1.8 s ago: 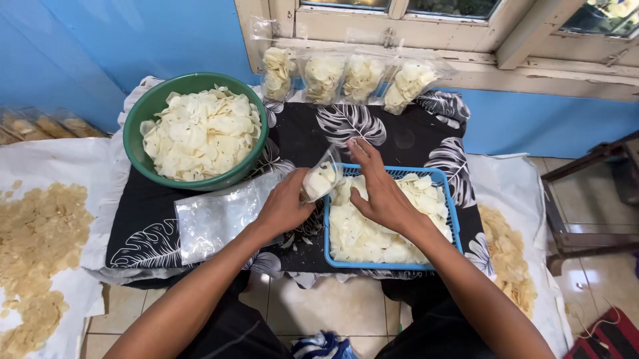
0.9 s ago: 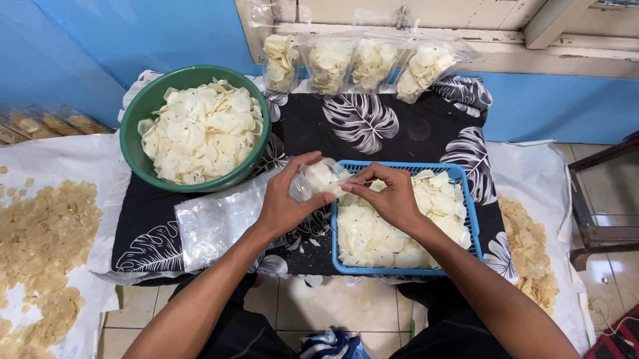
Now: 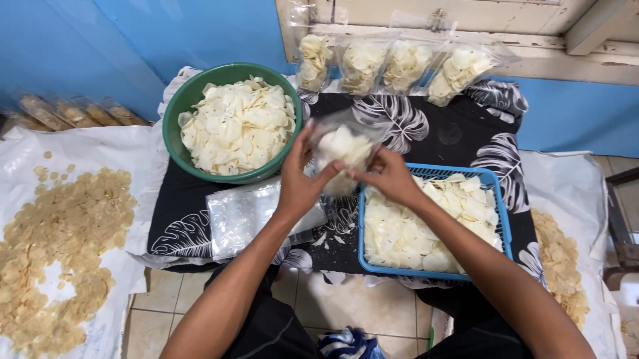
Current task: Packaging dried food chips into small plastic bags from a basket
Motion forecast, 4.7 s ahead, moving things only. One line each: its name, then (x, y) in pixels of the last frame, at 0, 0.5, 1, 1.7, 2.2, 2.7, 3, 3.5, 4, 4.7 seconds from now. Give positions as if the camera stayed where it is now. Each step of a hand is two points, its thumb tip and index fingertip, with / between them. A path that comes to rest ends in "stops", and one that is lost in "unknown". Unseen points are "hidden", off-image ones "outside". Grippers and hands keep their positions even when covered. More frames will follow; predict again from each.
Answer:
clear plastic bag filled with chips: (344, 153) (331, 83) stops
clear plastic zip bag: hidden hidden hidden (261, 204) (262, 204) (386, 124) (388, 154) (371, 161) (343, 170) (373, 142)
left hand: (346, 159)/(311, 123) (342, 172)/(326, 148) (337, 184)/(326, 161) (295, 227)/(277, 174) (286, 187)/(286, 194) (336, 142)/(334, 133) (379, 200)/(391, 188) (398, 210)/(389, 186) (369, 191)/(372, 190) (394, 198)/(386, 187)
right hand: (347, 178)/(360, 164) (331, 89)/(347, 82) (327, 95)/(354, 85) (378, 154)/(388, 131) (429, 186)/(432, 167) (433, 167)/(431, 143) (417, 203)/(414, 176) (389, 202)/(391, 192) (401, 188)/(411, 194) (410, 180)/(390, 163)

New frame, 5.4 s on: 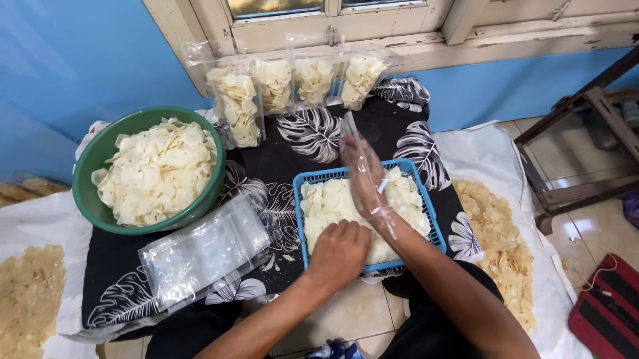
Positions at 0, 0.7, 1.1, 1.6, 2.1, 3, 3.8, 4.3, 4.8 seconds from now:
clear plastic zip bag: (366, 175) (375, 189) (341, 233) (271, 212) (288, 179) (282, 199) (288, 201) stops
pale dried chip: hidden hidden hidden hidden hidden hidden hidden (341, 188) (334, 172)
left hand: (365, 236)/(358, 239) (376, 252)/(369, 263) (343, 257)/(377, 223) (309, 243)/(314, 186) (298, 229)/(301, 175) (291, 223)/(280, 163) (286, 227)/(284, 173) stops
right hand: (356, 145)/(353, 130) (349, 154)/(337, 140) (318, 195)/(311, 168) (327, 231)/(300, 231) (327, 215)/(315, 215) (357, 180)/(349, 174) (352, 207)/(349, 198) (349, 190)/(345, 178) (343, 182)/(344, 170)

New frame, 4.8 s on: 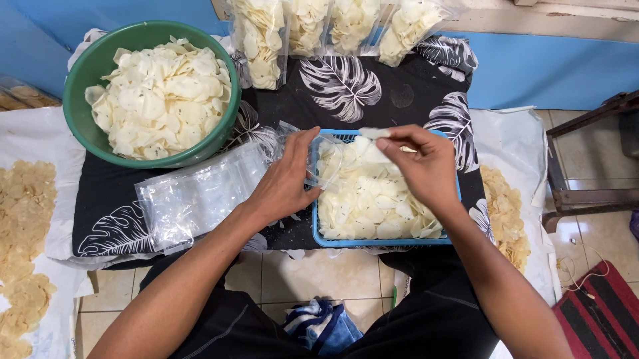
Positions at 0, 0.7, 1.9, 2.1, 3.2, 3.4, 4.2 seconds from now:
clear plastic zip bag: (315, 158) (319, 153) (318, 155) (317, 154) (321, 155) (321, 157) (324, 167)
right hand: (382, 146)/(386, 133) (429, 140)/(436, 127) (359, 172)/(355, 165) (364, 157)/(362, 147) (421, 146)/(418, 121) (437, 158)/(422, 138) (365, 172)/(353, 171)

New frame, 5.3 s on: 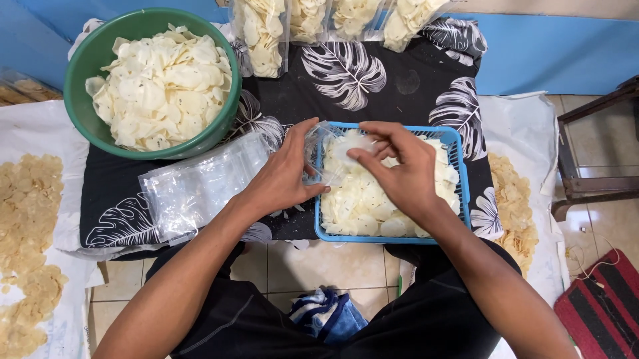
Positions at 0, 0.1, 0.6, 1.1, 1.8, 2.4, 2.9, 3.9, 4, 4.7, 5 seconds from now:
clear plastic zip bag: (323, 153) (323, 152) (321, 150) (322, 150) (324, 150) (317, 143) (309, 131) (311, 138) (317, 143) (319, 146) (321, 146)
pinch of pale dried chips: (353, 148) (335, 152) hidden hidden hidden hidden hidden hidden hidden hidden hidden
pinch of pale dried chips: hidden hidden hidden (370, 145) (362, 134) hidden hidden hidden hidden hidden hidden
pale dried chip: hidden hidden hidden hidden hidden hidden hidden hidden (377, 155) (313, 149) hidden
left hand: (321, 186)/(315, 121) (320, 187)/(314, 122) (319, 185)/(310, 121) (319, 184)/(312, 121) (319, 186)/(313, 122) (321, 177)/(303, 109) (320, 161)/(287, 101) (320, 173)/(295, 108) (322, 177)/(303, 112) (322, 177)/(308, 117) (320, 176)/(309, 117)
right hand: (352, 151)/(362, 123) (344, 158)/(350, 124) (361, 185)/(360, 169) (369, 150)/(370, 146) (370, 138)/(368, 125) (370, 130)/(363, 120) (333, 218)/(328, 173) (386, 163)/(379, 148) (382, 165)/(378, 153) (352, 143)/(346, 123) (370, 126)/(364, 120)

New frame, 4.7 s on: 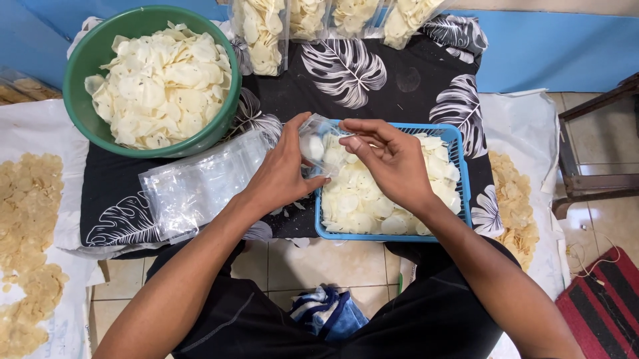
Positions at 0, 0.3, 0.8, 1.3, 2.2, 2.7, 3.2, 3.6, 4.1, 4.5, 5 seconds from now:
right hand: (352, 142)/(347, 121) (370, 124)/(364, 119) (358, 146)/(354, 141) (374, 117)/(378, 108) (349, 145)/(337, 129) (355, 148)/(348, 140) (374, 146)/(369, 142) (363, 156)/(359, 136) (359, 150)/(352, 146) (350, 161)/(350, 146) (361, 135)/(353, 125)

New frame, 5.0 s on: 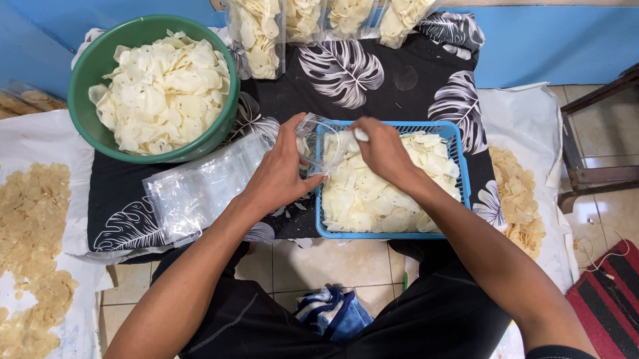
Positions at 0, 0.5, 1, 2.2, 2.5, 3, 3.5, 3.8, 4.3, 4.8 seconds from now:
clear plastic zip bag: (319, 144) (318, 146) (315, 143) (320, 143) (322, 145) (319, 147) (286, 109) (282, 116) (312, 131) (309, 126)
left hand: (320, 174)/(303, 115) (320, 177)/(307, 119) (320, 175)/(305, 117) (320, 173)/(302, 115) (321, 175)/(306, 117) (321, 177)/(306, 119) (301, 139)/(250, 85) (299, 148)/(242, 87) (315, 166)/(301, 105) (310, 161)/(292, 99)
right hand: (359, 138)/(351, 128) (341, 137)/(337, 116) (350, 145)/(327, 108) (372, 144)/(368, 132) (356, 128)/(356, 112) (335, 142)/(333, 121) (382, 129)/(381, 121) (392, 153)/(395, 141) (373, 170)/(370, 157) (376, 149)/(374, 135)

